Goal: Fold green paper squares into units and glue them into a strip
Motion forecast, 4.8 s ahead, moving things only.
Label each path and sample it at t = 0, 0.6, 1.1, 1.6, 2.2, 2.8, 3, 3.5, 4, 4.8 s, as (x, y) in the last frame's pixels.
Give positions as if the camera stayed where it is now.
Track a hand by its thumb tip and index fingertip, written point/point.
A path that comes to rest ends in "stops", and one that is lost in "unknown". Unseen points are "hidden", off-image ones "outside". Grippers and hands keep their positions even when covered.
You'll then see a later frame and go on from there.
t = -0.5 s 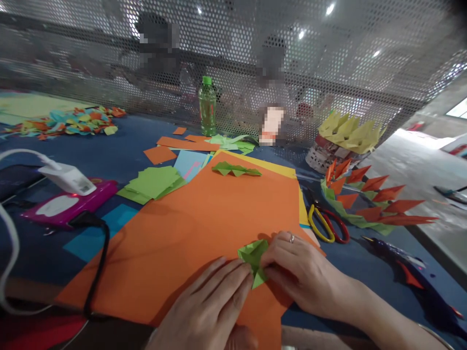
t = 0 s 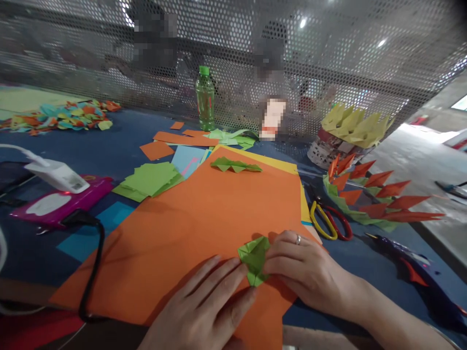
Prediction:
green folded paper unit: (255, 260) (257, 259) (257, 259) (257, 258) (259, 257) (257, 256) (257, 257) (261, 260) (261, 271) (250, 240)
left hand: (244, 331)/(255, 290) (251, 336)/(255, 290) outside/(254, 293) (253, 333)/(257, 283) (260, 322)/(259, 281) (245, 300)/(257, 284) (242, 300)/(257, 284) (256, 334)/(258, 283) (252, 317)/(255, 268) (234, 232)/(239, 244)
right hand: (276, 269)/(265, 276) (281, 268)/(268, 280) (280, 277)/(267, 282) (278, 281)/(270, 283) (293, 275)/(275, 274) (283, 283)/(271, 280) (282, 279)/(270, 277) (299, 250)/(282, 249) (270, 259)/(272, 260) (273, 242)/(262, 251)

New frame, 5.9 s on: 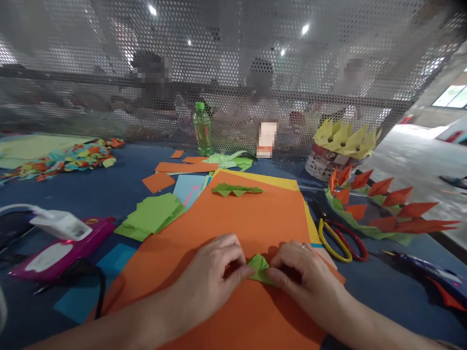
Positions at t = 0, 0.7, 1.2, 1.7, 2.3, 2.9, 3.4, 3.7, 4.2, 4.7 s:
left hand: (253, 264)/(237, 276) (245, 261)/(236, 275) (244, 261)/(236, 276) (240, 269)/(233, 270) (228, 269)/(234, 274) (243, 278)/(243, 262) (235, 275)/(240, 269) (237, 276)/(235, 278) (231, 265)/(231, 280) (231, 270)/(233, 281)
right hand: (267, 268)/(277, 282) (268, 268)/(280, 279) (267, 270)/(281, 278) (266, 270)/(281, 275) (264, 285)/(280, 277) (264, 289)/(280, 278) (263, 284)/(278, 279) (266, 283)/(276, 279) (267, 278)/(278, 281) (269, 273)/(278, 280)

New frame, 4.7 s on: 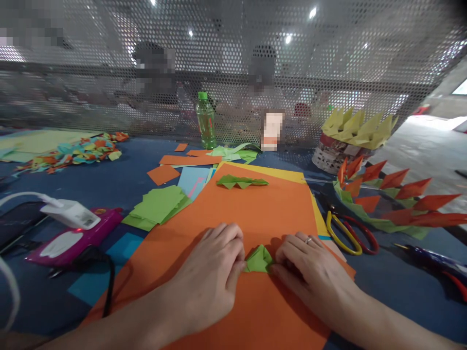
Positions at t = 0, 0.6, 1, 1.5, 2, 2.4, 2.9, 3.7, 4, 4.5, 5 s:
green folded paper unit: (259, 261) (259, 260) (260, 261) (260, 266) (258, 270) (260, 267) (261, 266) (262, 264) stops
left hand: (236, 260)/(239, 271) (236, 259)/(238, 259) (231, 262)/(241, 261) (247, 273)/(260, 260) (248, 260)/(256, 269) (252, 264)/(257, 277) (247, 273)/(259, 285) (249, 286)/(263, 272) (251, 285)/(261, 279) (243, 280)/(255, 280) (248, 292)/(261, 293)
right hand: (275, 264)/(284, 271) (277, 265)/(283, 262) (278, 267)/(282, 263) (283, 270)/(278, 269) (278, 268)/(273, 268) (274, 264)/(271, 274) (272, 271)/(270, 279) (285, 285)/(278, 293) (284, 286)/(274, 290) (284, 275)/(272, 278) (285, 275)/(271, 279)

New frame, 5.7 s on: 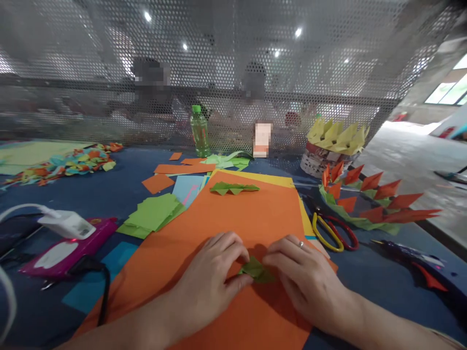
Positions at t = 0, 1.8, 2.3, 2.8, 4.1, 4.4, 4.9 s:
green folded paper unit: (255, 270) (252, 306) stops
green zigzag paper strip: (234, 189) (250, 182) (246, 211) (245, 224) (249, 234) stops
dark blue glue gun: (417, 264) hidden hidden hidden (303, 227) stops
left hand: (250, 274)/(246, 268) (256, 189)/(255, 180) (257, 225)/(253, 221) (259, 233)/(252, 228) (253, 241)/(244, 242) (250, 239)/(244, 241) (240, 237)/(243, 239)

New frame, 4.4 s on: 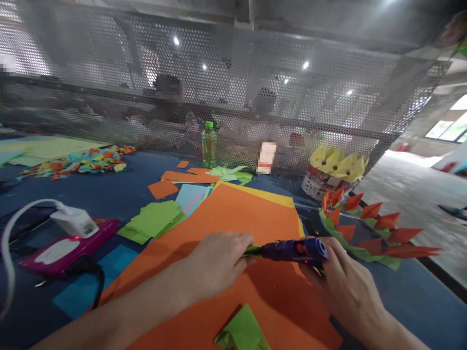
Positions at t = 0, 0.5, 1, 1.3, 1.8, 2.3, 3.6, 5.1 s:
green folded paper unit: (243, 332) (243, 332) (243, 332) (243, 332) (243, 332) (243, 332) (243, 332) (268, 253)
dark blue glue gun: (302, 252) (302, 250) (304, 249) (304, 249) (300, 253) (314, 246) (433, 304) (433, 304)
left hand: (247, 257)/(242, 259) (238, 254)/(240, 256) (242, 252)/(240, 254) (242, 250)/(239, 253) (240, 252)/(241, 257) (245, 249)/(238, 252) (245, 256)/(240, 251) (246, 265)/(239, 261)
right hand: (308, 257)/(308, 248) (310, 254)/(308, 245) (312, 254)/(312, 244) (314, 253)/(310, 243) (310, 255)/(306, 244) (323, 256)/(322, 246) unknown

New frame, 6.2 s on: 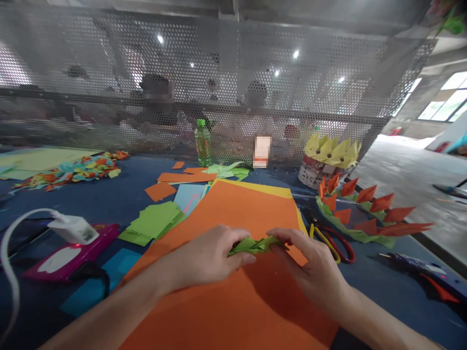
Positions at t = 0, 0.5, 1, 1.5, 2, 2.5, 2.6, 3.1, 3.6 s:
green folded paper unit: (267, 243) (267, 243) (266, 248) (273, 258) (273, 263) (268, 264) (269, 262) (271, 263) (267, 262)
green zigzag paper strip: (242, 247) (241, 246) (240, 248) (247, 259) (246, 261) (242, 258) (243, 257) (245, 259) (226, 253)
left hand: (254, 258)/(241, 261) (254, 253)/(241, 261) (253, 251)/(239, 263) (257, 263)/(244, 274) (254, 267)/(250, 274) (246, 265)/(240, 272) (247, 263)/(242, 272) (253, 266)/(247, 273) (251, 259)/(245, 269)
right hand: (276, 247)/(270, 239) (276, 248)/(270, 241) (274, 252)/(269, 237) (267, 263)/(265, 267) (275, 267)/(275, 276) (266, 269)/(269, 274) (270, 268)/(273, 276) (273, 268)/(276, 277) (270, 266)/(269, 272)

